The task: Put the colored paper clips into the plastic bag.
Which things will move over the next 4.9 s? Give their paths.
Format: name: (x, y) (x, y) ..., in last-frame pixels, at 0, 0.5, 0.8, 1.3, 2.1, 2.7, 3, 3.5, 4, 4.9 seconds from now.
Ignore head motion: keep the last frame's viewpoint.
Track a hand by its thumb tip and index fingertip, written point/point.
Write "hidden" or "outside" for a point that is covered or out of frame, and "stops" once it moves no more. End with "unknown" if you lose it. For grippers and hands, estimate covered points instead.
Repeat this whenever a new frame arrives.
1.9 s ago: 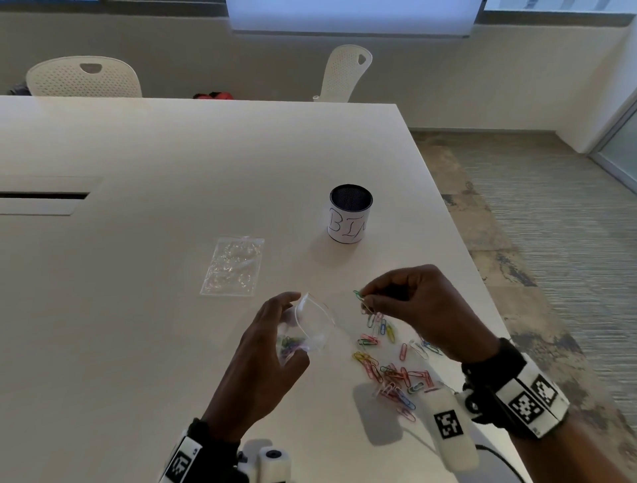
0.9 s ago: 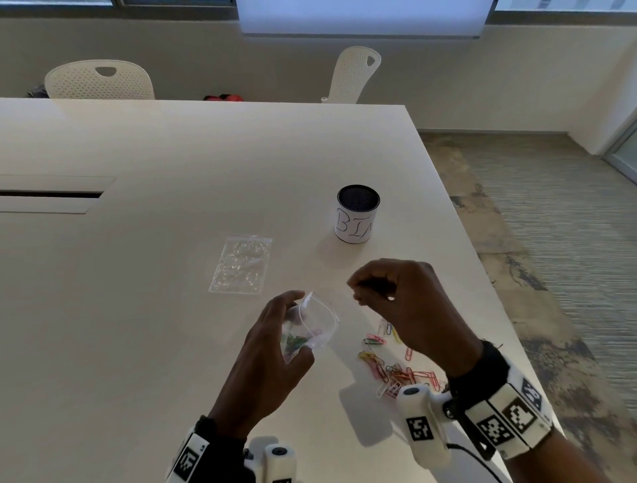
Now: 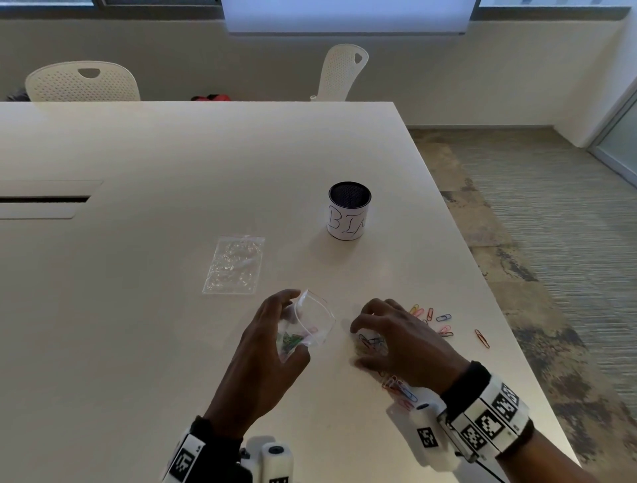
bunch of colored paper clips: hidden hidden (374, 355) (378, 356) (329, 307) (310, 314) (310, 328) (315, 329) (323, 329) (318, 328)
bunch of colored paper clips: hidden hidden hidden hidden hidden hidden hidden (427, 326) (426, 328) (414, 342)
right hand: (354, 363)/(352, 336) (369, 356)/(361, 345) (378, 373)/(359, 349) (379, 349)/(375, 354) (334, 307)/(332, 298) (314, 314)/(307, 303) (324, 303)/(315, 294) (436, 298)/(429, 293) (444, 322)/(436, 320) (400, 367)/(396, 323)

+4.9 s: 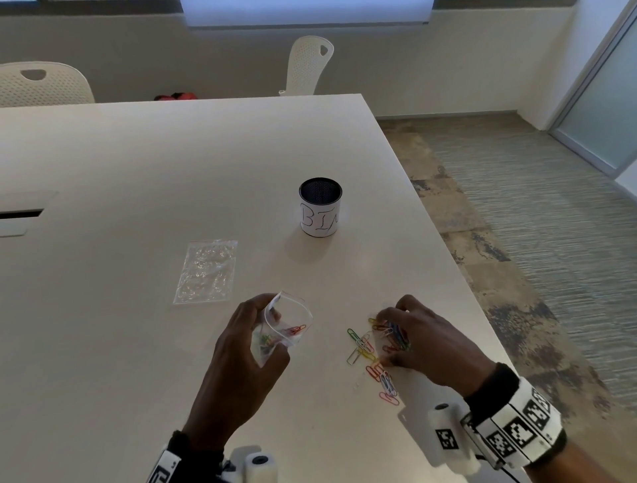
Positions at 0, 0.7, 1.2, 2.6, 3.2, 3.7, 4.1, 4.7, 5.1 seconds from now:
clear zip plastic bag: (282, 327) (284, 326) (283, 325) (265, 325) (279, 326) (280, 328) (274, 330) stops
bunch of colored paper clips: (392, 334) (385, 327) (357, 302) hidden hidden hidden hidden hidden hidden
bunch of colored paper clips: hidden hidden hidden hidden (369, 327) (361, 333) (366, 329) (295, 303) (276, 323)
left hand: (283, 349)/(279, 303) (283, 348)/(281, 302) (283, 348)/(280, 302) (296, 338)/(269, 292) (299, 337)/(275, 299) (299, 338)/(274, 299) (293, 340)/(269, 304) stops
right hand: (379, 360)/(373, 316) (386, 329)/(381, 327) (363, 304)/(362, 298) (259, 353)/(256, 354) (375, 314)/(376, 300) (359, 330)/(360, 333) (374, 329)/(367, 326) (295, 305)/(299, 290) (274, 314)/(275, 299)

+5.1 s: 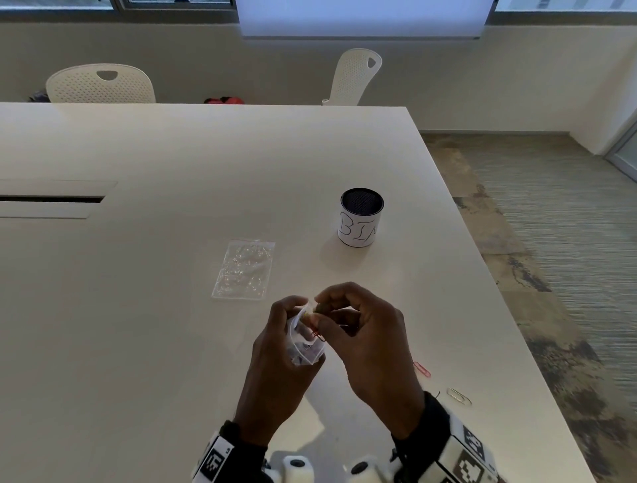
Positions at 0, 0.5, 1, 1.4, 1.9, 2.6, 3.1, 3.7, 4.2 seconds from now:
bunch of colored paper clips: hidden hidden (410, 388) (401, 361) (391, 363) (397, 330) (307, 326) hidden hidden
right hand: (313, 319)/(316, 305) (362, 310)/(361, 305) (428, 433)/(447, 378) (397, 381)/(408, 343) (393, 367)/(389, 360) (398, 333)/(390, 321) (318, 329)/(307, 325) (322, 312)/(315, 314) (395, 390)/(377, 331)

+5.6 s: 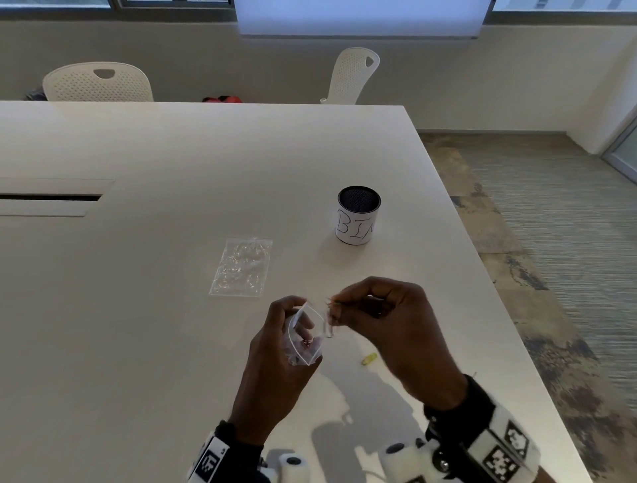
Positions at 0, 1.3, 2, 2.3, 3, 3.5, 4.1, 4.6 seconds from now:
right hand: (336, 317)/(336, 307) (369, 359)/(367, 366) (376, 356)/(366, 347) (413, 340)/(407, 337) (381, 360)/(384, 364) (359, 321)/(358, 317) (317, 321)/(312, 317) (388, 368)/(393, 357)

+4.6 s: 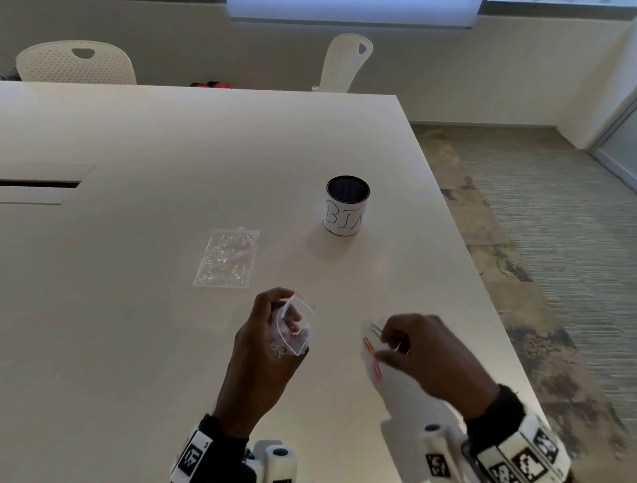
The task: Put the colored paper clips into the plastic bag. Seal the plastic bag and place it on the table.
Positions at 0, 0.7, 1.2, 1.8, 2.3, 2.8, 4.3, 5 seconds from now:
clear zip plastic bag: (292, 327) (291, 328) (290, 329) (288, 326) (288, 326) (285, 329) (280, 327) (316, 355)
orange paper clip: (369, 347) (369, 347) (369, 341) (368, 334) (367, 324) (291, 308) hidden hidden
left hand: (311, 337)/(293, 300) (308, 337)/(293, 301) (308, 339)/(293, 302) (305, 338)/(291, 301) (305, 336)/(290, 300) (307, 339)/(289, 298) (262, 321)/(263, 317) (306, 324)/(300, 314)
right hand: (373, 359)/(378, 348) (373, 331)/(370, 332) (319, 304)/(313, 300) (365, 335)/(371, 328) (370, 329)/(367, 328) (291, 311)/(293, 298) (313, 310)/(315, 304) (339, 320)/(340, 318)

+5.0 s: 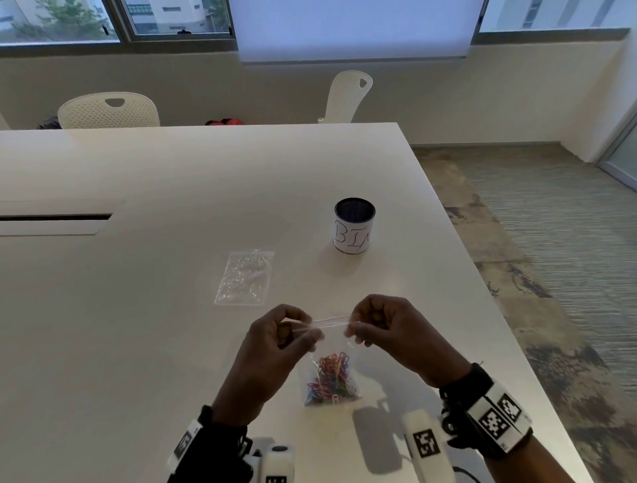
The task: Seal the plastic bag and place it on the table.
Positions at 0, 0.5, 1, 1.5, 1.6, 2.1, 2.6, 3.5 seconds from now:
clear zip plastic bag: (330, 364) (331, 364) (330, 367) (330, 365) (329, 365) (328, 364) (327, 354) (317, 289)
left hand: (320, 335)/(314, 326) (327, 330)/(326, 324) (327, 336)/(327, 328) (324, 332)/(323, 330) (320, 332)/(319, 329) (319, 334)/(317, 334) (303, 327)/(304, 322) (297, 260)/(296, 259)
right hand: (350, 330)/(352, 328) (338, 329)/(337, 326) (335, 334)/(335, 332) (336, 331)/(337, 329) (340, 329)/(340, 327) (345, 327)/(348, 330) (348, 315)/(351, 317) (338, 258)/(339, 255)

